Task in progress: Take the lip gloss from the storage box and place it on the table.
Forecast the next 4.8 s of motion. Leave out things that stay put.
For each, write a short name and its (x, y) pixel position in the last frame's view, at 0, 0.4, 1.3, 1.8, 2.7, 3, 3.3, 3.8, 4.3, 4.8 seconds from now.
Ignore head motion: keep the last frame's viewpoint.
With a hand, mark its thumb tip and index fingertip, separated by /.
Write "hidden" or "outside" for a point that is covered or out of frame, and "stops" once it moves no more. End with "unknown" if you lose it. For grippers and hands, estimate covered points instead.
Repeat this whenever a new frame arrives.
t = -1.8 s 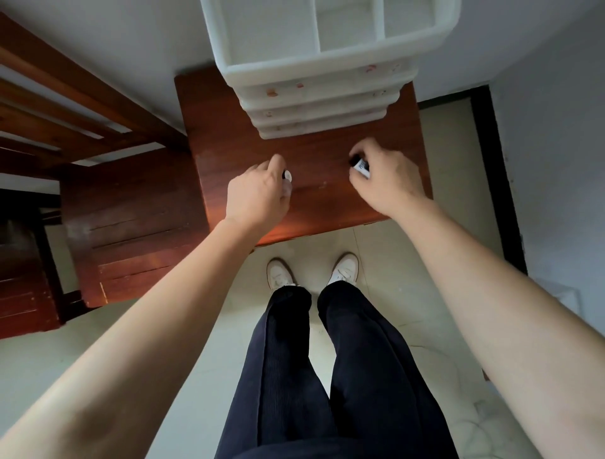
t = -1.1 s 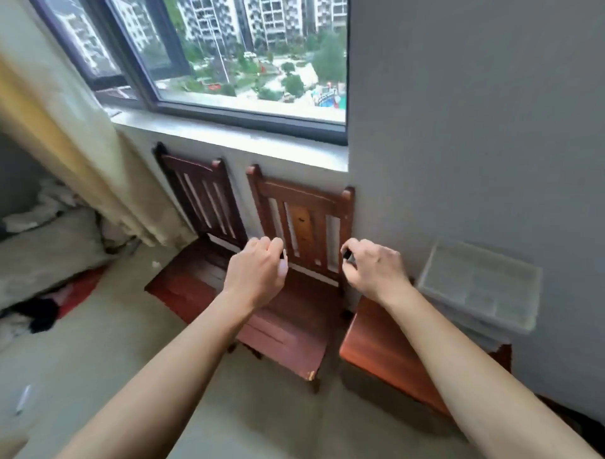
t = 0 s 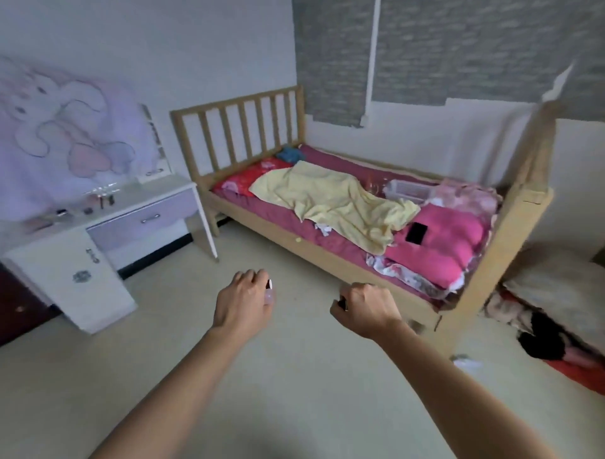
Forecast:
cream lip gloss tube: hidden hidden hidden hidden hidden (138, 184) (140, 184) (135, 175) (124, 169) (122, 167)
white lip gloss tube with black ends: (342, 303) (258, 223) (180, 175) (154, 163) (147, 190) (139, 193) (129, 196) stops
white lip gloss tube with black ends: (268, 285) (202, 226) (145, 176) (122, 167) (126, 192) (121, 193) (117, 194) hidden hidden hidden
left hand: (263, 300)/(258, 295) (202, 226)/(197, 230) (143, 178)/(142, 177) (120, 166)/(119, 167) (123, 191)/(123, 193) (120, 193)/(118, 194) (119, 195)/(118, 195) (116, 180)/(117, 184) (116, 168)/(118, 173) (116, 169)/(113, 167)
right hand: (338, 300)/(353, 305) (255, 220)/(264, 222) (177, 171)/(181, 171) (147, 158)/(152, 159) (143, 185)/(144, 187) (137, 187)/(137, 188) (140, 186)/(140, 186) (138, 175)/(138, 179) (127, 167)/(125, 174) (126, 165)/(123, 168)

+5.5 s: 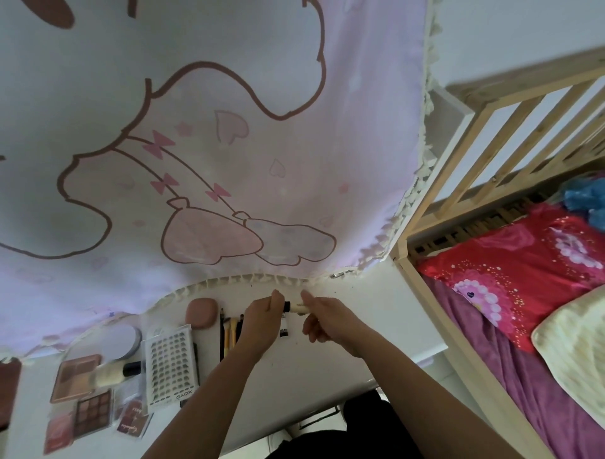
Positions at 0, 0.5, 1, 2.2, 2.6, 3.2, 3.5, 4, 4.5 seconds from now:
cream lip gloss tube: (298, 308) (313, 307) (343, 300) (384, 287) (380, 291) (377, 286) stops
black lip gloss cap with wand: hidden (285, 308) (293, 297) (346, 308) (361, 292) stops
white lip gloss tube with black ends: (284, 327) (284, 327) (284, 327) (284, 327) (284, 327) (284, 327) (283, 321) (281, 321) (293, 311)
left hand: (278, 293)/(276, 314) (279, 291)/(278, 319) (288, 294)/(293, 303) (349, 315)/(348, 305) (364, 295)/(360, 290) (315, 337)/(315, 328) (260, 370)/(257, 350) (245, 327)/(250, 337) (279, 294)/(280, 319)
right hand: (301, 291)/(297, 313) (312, 313)/(310, 301) (345, 300)/(341, 301) (377, 292)/(378, 286) (387, 312)/(385, 293) (362, 328)/(359, 326) (284, 331)/(290, 309) (283, 330)/(281, 321) (308, 292)/(294, 291)

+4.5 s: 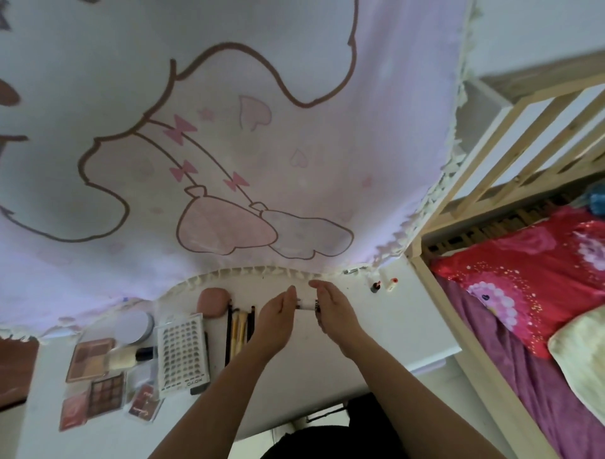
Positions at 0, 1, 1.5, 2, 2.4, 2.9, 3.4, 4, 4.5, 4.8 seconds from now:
white lip gloss tube with black ends: (306, 306) (312, 304) (368, 314) (412, 312) (405, 297) (399, 297) stops
black and white lip gloss cap with wand: hidden (280, 304) (314, 307) (359, 314) (371, 302) (380, 299) stops
pink lip gloss tube: (271, 332) (271, 332) (271, 332) (271, 332) (271, 332) (271, 332) (271, 332) (271, 332) (288, 336) (295, 319)
left hand: (293, 288)/(293, 313) (273, 286)/(269, 314) (310, 309)/(314, 310) (364, 324)/(360, 314) (376, 310)/(370, 300) (384, 303)/(379, 297) (371, 318)/(363, 305) (253, 351)/(251, 341) (247, 335)/(250, 340) (284, 305)/(290, 319)
right hand: (322, 287)/(308, 285) (313, 301)/(308, 303) (367, 308)/(361, 315) (404, 317)/(411, 310) (398, 304)/(402, 293) (397, 300)/(400, 296) (401, 315)/(402, 302) (293, 338)/(283, 310) (291, 337)/(294, 335) (305, 309)/(298, 321)

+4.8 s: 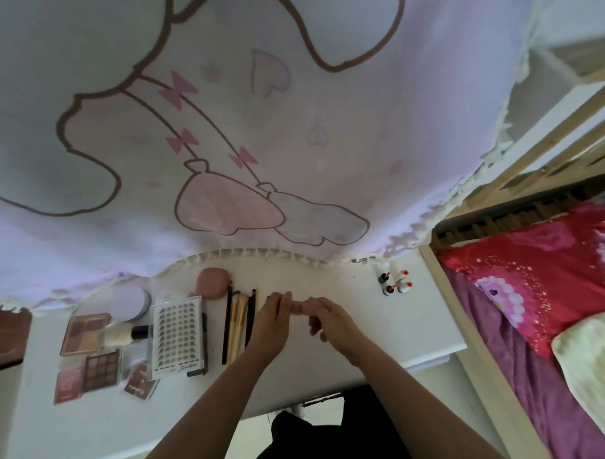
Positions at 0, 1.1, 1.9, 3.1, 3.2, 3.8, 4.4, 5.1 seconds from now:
pink lip gloss tube: (299, 308) (314, 292) (313, 304) (404, 307) (404, 305) (396, 306) (396, 301) (396, 301)
pink lip gloss cap with wand: hidden hidden (330, 312) (437, 308) (431, 304) (415, 299) stops
left hand: (288, 294)/(293, 307) (303, 281)/(303, 291) (305, 287)/(304, 302) (415, 297)/(408, 319) (415, 296)/(406, 314) (403, 307)/(395, 304) (363, 315)/(359, 303) (254, 367)/(248, 351)
right hand: (310, 299)/(302, 311) (333, 280)/(325, 273) (330, 290)/(315, 304) (427, 308)/(429, 309) (422, 305)/(426, 305) (407, 304)/(408, 295) (415, 324)/(417, 316) (292, 324)/(269, 295)

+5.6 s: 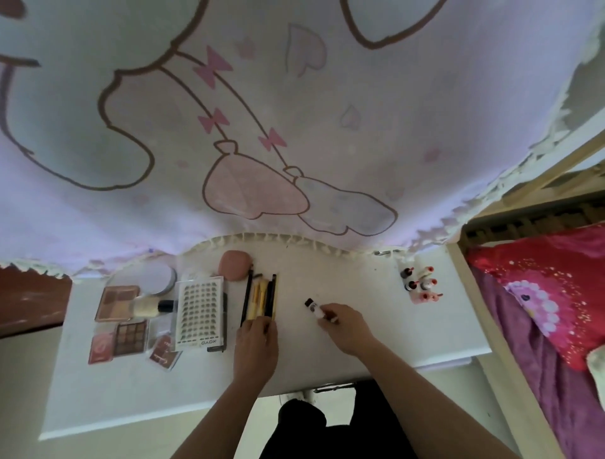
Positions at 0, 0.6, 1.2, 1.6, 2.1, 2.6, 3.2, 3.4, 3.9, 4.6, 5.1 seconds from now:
white lip gloss tube with black ends: (320, 311) (337, 292) (339, 291) (336, 292) (357, 291) (389, 294) (459, 325) (464, 323) (446, 313) (440, 311) (440, 311)
black and white lip gloss cap with wand: hidden hidden hidden hidden hidden (347, 280) (398, 308) (405, 316) (420, 314) stops
left hand: (273, 324)/(272, 321) (326, 273)/(322, 302) (322, 278)/(319, 300) (321, 274)/(318, 301) (341, 278)/(346, 286) (340, 271)/(346, 283) (400, 319)/(402, 314) (406, 325)/(406, 317) (424, 321)/(424, 314) (410, 329)/(402, 314) (305, 332)/(301, 317)
right hand: (321, 319)/(321, 309) (358, 274)/(342, 269) (353, 282)/(341, 290) (350, 288)/(341, 291) (358, 298)/(363, 280) (397, 289)/(385, 288) (449, 326)/(456, 321) (451, 326)/(462, 320) (437, 319)/(446, 308) (452, 333)/(452, 318) (353, 343)/(357, 331)

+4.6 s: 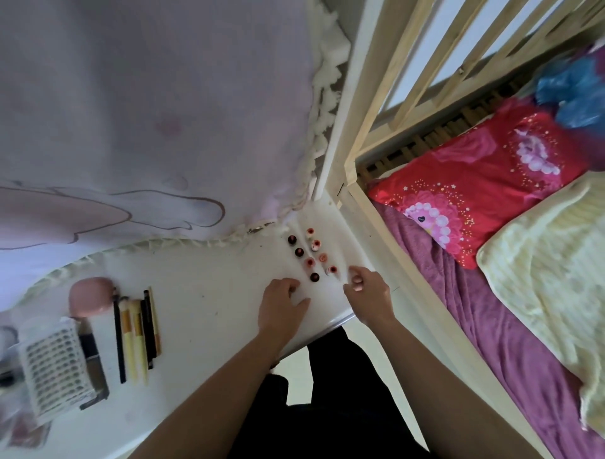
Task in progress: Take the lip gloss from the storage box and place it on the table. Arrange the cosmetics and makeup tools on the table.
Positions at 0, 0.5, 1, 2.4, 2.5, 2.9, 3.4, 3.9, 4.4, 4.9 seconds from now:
pink cushion compact: (92, 296) (92, 296) (92, 296) (119, 305) (115, 321) (148, 359) (181, 381) (171, 362) (205, 343) (210, 332)
peach powder puff: hidden hidden hidden hidden hidden hidden hidden (165, 370) (201, 341) (210, 307)
false eyelash tray: (56, 371) (56, 371) (55, 363) (75, 316) (58, 319) (88, 323) stops
bunch of makeup brushes and pencils: (137, 334) (137, 334) (127, 344) (132, 347) stops
left hand: (306, 299)/(298, 285) (186, 349)/(182, 332) (79, 406)/(62, 391) (84, 336)/(87, 320) (76, 330)/(87, 312) (141, 366)/(143, 337) (184, 383)/(194, 354) (127, 403)/(160, 347) (186, 340)/(194, 330) (186, 328)/(202, 324)
right hand: (348, 288)/(347, 272) (249, 336)/(255, 319) (111, 339)/(114, 314) (101, 325)/(123, 300) (93, 335)/(112, 314) (112, 388)/(120, 370) (158, 411)/(153, 388) (215, 306)/(204, 327) (217, 312)/(229, 293) (210, 316)/(212, 297)

